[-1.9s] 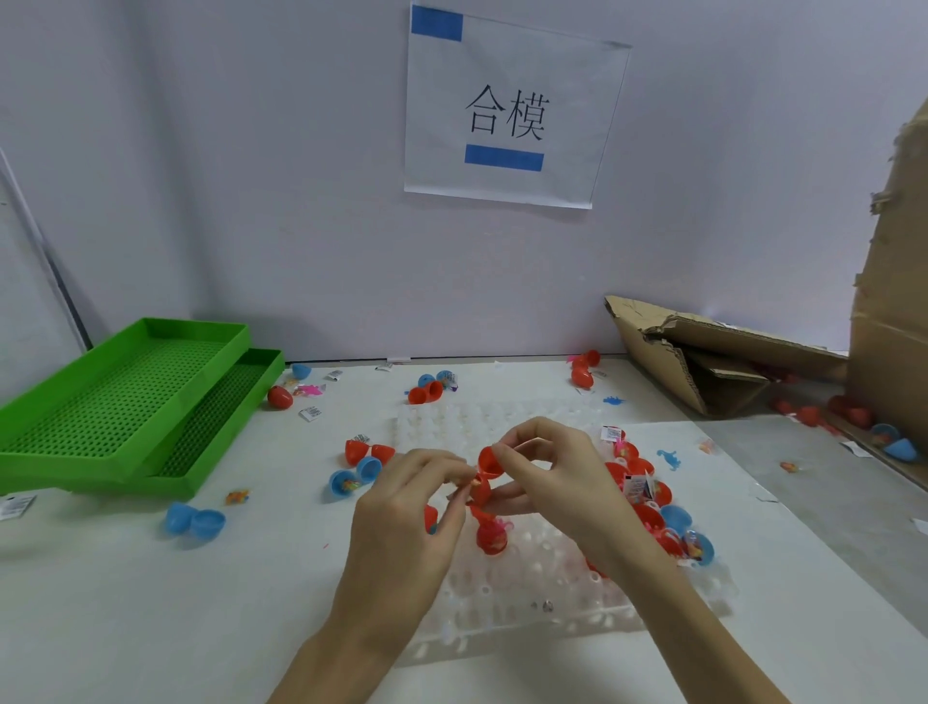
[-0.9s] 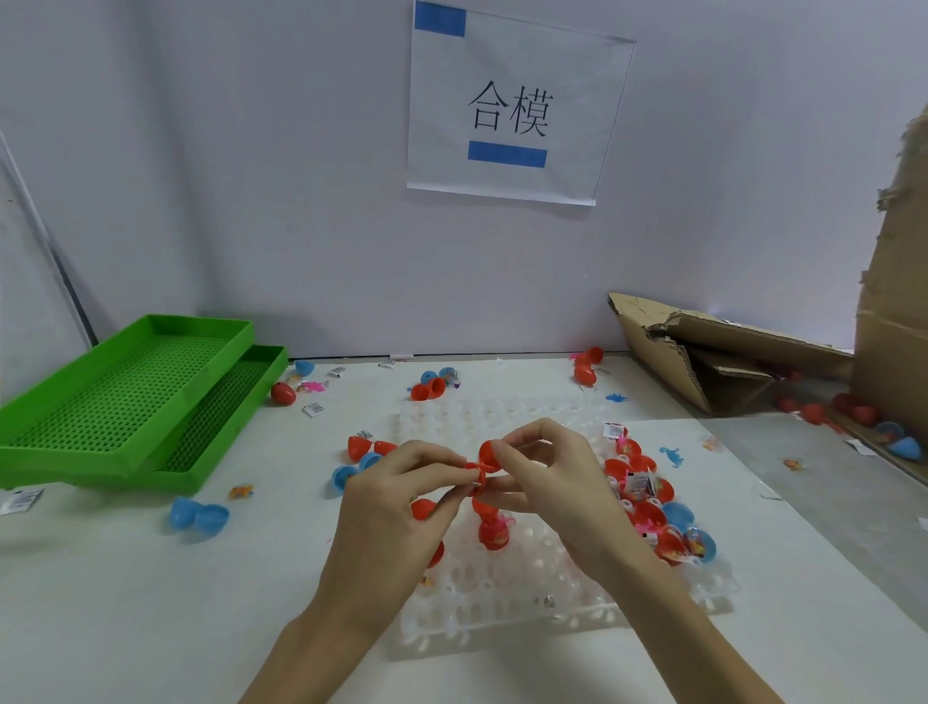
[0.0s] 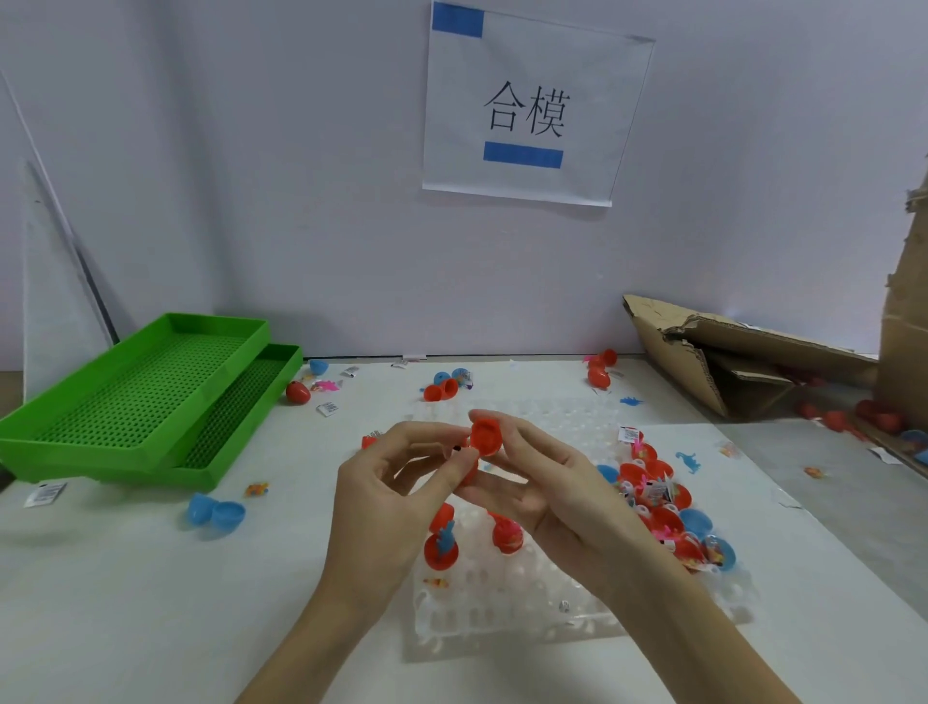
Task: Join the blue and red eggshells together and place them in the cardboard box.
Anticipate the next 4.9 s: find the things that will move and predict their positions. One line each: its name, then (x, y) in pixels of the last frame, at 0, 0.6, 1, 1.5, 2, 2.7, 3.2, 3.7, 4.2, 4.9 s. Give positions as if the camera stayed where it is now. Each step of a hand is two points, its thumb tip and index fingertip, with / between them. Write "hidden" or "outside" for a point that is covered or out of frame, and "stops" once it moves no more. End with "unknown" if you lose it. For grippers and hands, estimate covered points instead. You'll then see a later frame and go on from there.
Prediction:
left hand: (466, 454)/(462, 430) (465, 465)/(462, 442) (465, 460)/(480, 436) (461, 458)/(455, 441) (467, 454)/(470, 430) (479, 471)/(465, 420) (481, 463)/(460, 401) (465, 460)/(458, 407) (485, 474)/(462, 414) (466, 465)/(464, 412)
right hand: (495, 423)/(465, 417) (477, 438)/(467, 434) (486, 428)/(476, 428) (474, 432)/(466, 427) (481, 434)/(471, 425) (473, 436)/(457, 422) (488, 421)/(439, 434) (496, 426)/(442, 435) (477, 432)/(430, 436) (475, 442)/(436, 452)

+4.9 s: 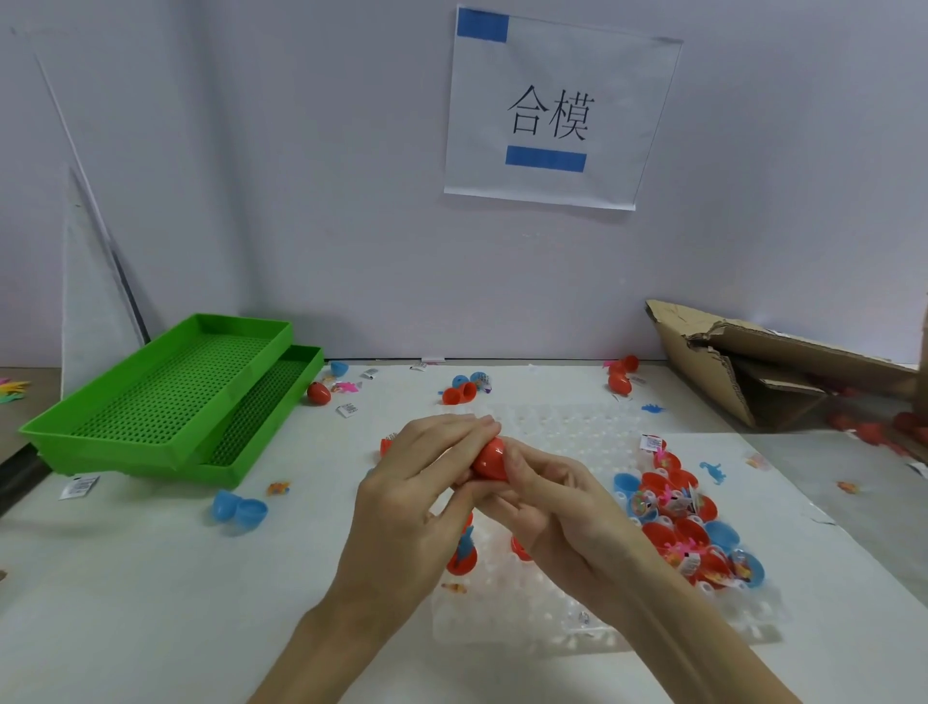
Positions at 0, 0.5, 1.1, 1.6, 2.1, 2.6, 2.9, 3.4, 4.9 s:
left hand: (487, 470)/(486, 417) (502, 475)/(492, 420) (490, 466)/(499, 410) (499, 468)/(492, 420) (486, 479)/(477, 429) (497, 487)/(471, 438) (499, 476)/(471, 450) (494, 506)/(487, 463) (481, 457)/(494, 452)
right hand: (496, 447)/(457, 457) (508, 434)/(453, 449) (512, 432)/(456, 441) (504, 435)/(460, 439) (496, 452)/(469, 440) (507, 452)/(468, 446) (467, 479)/(458, 470) (473, 483)/(470, 494) (488, 477)/(483, 427)

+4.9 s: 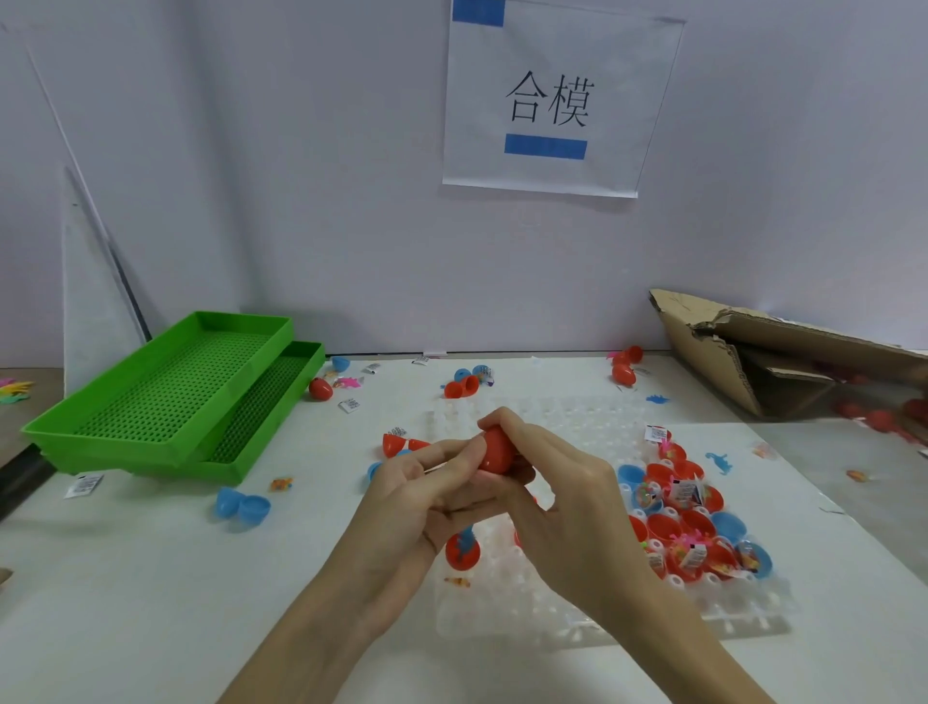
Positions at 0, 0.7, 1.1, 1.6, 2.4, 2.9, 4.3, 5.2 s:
red plastic egg: (496, 450) (490, 451) (482, 446) (481, 450) (692, 357) (809, 305) hidden hidden
blue plastic egg: (639, 486) (639, 486) (639, 486) (639, 486) (639, 486) (639, 486) (509, 455) (490, 454)
left hand: (482, 450)/(495, 445) (491, 445)/(504, 452) (467, 434)/(506, 463) (466, 434)/(500, 462) (421, 405)/(482, 447) (422, 398)/(480, 442) (492, 462)/(491, 443) (470, 462)/(473, 440)
right hand: (490, 470)/(484, 420) (492, 472)/(480, 419) (479, 470)/(481, 408) (474, 475)/(472, 428) (699, 287)/(691, 287) (627, 462)/(611, 460) (530, 437)/(511, 432) (483, 463)/(482, 434)

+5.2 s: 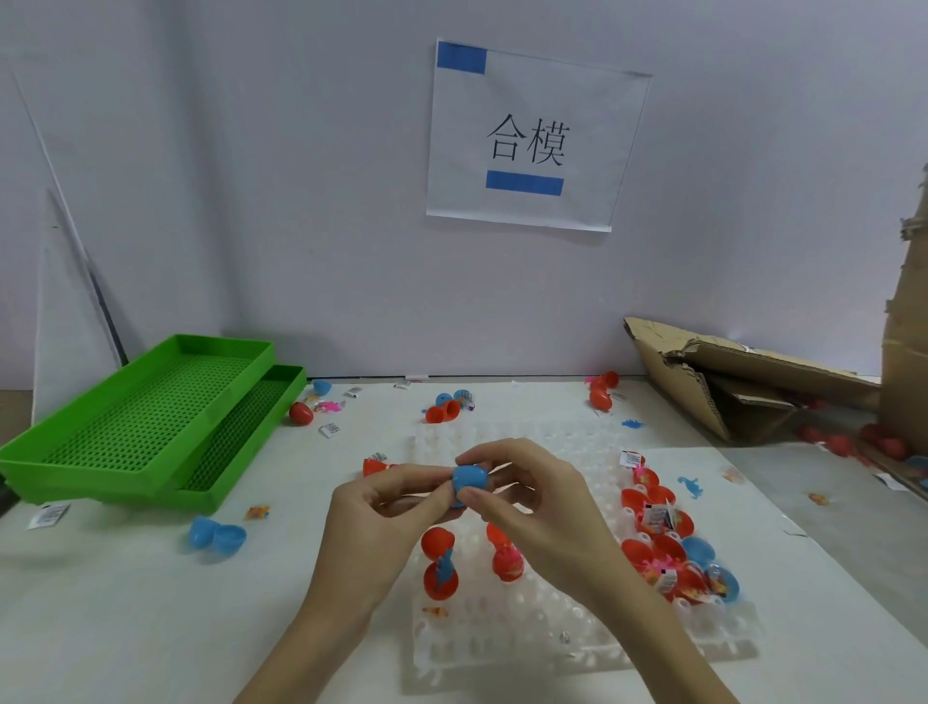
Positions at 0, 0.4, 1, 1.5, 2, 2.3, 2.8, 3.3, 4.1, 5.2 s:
blue plastic egg: (468, 482) (465, 470) (451, 467) (469, 474) (467, 479) (466, 480) (460, 482) (460, 487) hidden hidden
left hand: (449, 490)/(452, 468) (449, 478)/(440, 445) (444, 470)/(441, 446) (458, 479)/(455, 467) (458, 478)/(456, 470) (457, 474)/(452, 470) (469, 489)/(458, 482) (475, 485)/(455, 486) (403, 443)/(442, 489) (417, 448)/(445, 493)
right hand: (462, 491)/(460, 463) (469, 481)/(461, 444) (464, 488)/(449, 431) (444, 503)/(459, 453) (440, 501)/(454, 450) (443, 501)/(451, 460) (444, 507)/(452, 447) (451, 508)/(446, 468) (685, 351)/(691, 344) (651, 441)/(637, 432)

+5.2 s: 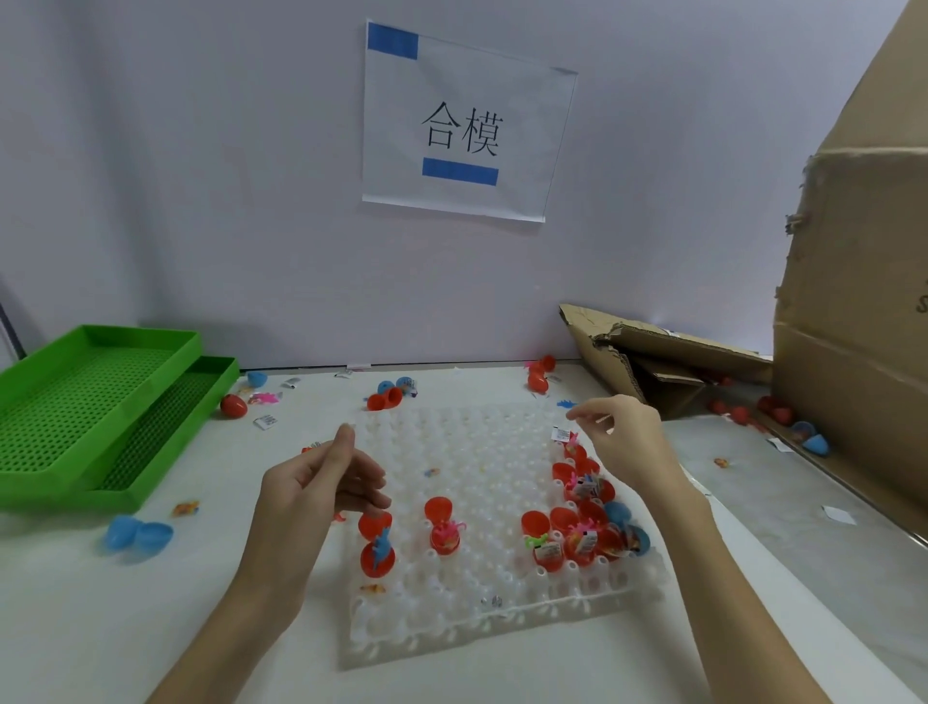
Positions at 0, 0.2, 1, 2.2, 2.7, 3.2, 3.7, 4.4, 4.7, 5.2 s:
red plastic egg with green toy: (542, 538) (542, 538) (436, 475) (407, 457) (402, 457) (394, 455) stops
left hand: (350, 431)/(380, 475) (353, 432)/(382, 479) (439, 498)/(415, 465) (405, 466)/(404, 439) (398, 471)/(402, 456) (388, 464)/(388, 445) (387, 458)/(385, 436) (396, 471)/(386, 433) stops
right hand: (579, 417)/(567, 410) (535, 479)/(528, 480) (448, 461)/(460, 469) (429, 436)/(415, 434) (418, 440)/(407, 436) (406, 445)/(400, 437) (411, 440)/(407, 432) (416, 447)/(408, 430) stops

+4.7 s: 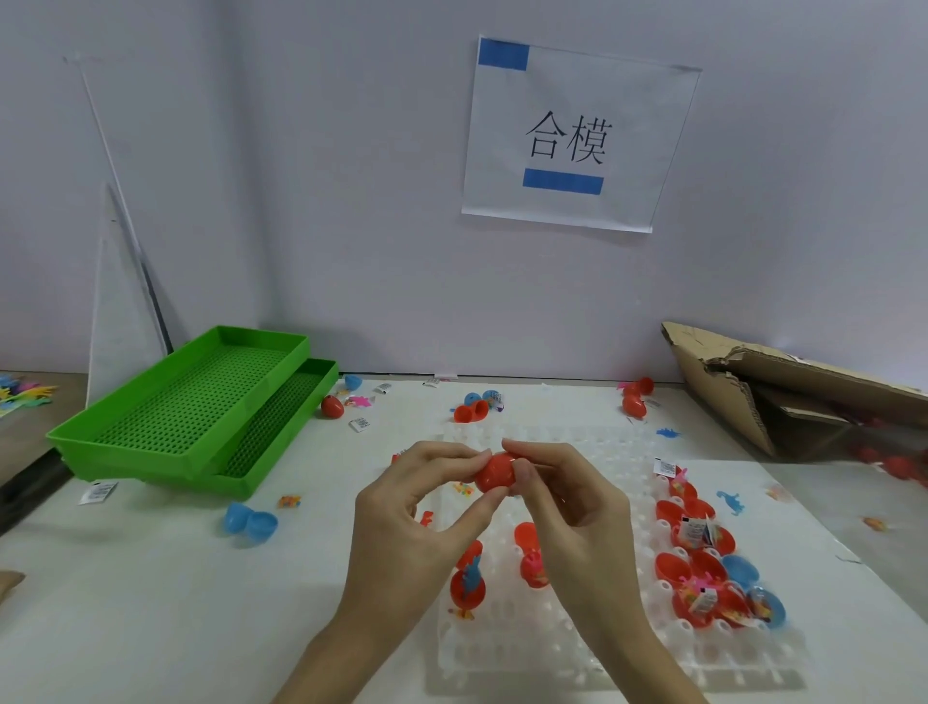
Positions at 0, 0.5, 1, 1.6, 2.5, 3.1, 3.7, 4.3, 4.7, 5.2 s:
red plastic egg with green toy: (496, 472) (493, 471) (484, 472) (505, 480) (504, 487) (503, 479) (505, 482) (499, 471) (493, 477) (717, 289)
left hand: (503, 495)/(490, 452) (500, 493)/(488, 449) (497, 493)/(484, 450) (499, 522)/(498, 467) (514, 535)/(505, 477) (505, 491)/(489, 461) (511, 500)/(501, 464) (482, 475)/(486, 469) (489, 475)/(482, 475) (426, 436)/(459, 475)
right hand: (520, 469)/(508, 449) (518, 465)/(510, 443) (503, 474)/(496, 447) (483, 498)/(491, 469) (480, 498)/(484, 488) (485, 502)/(500, 446) (497, 507)/(492, 466) (483, 493)/(501, 434) (480, 495)/(481, 443) (667, 309)/(640, 317)

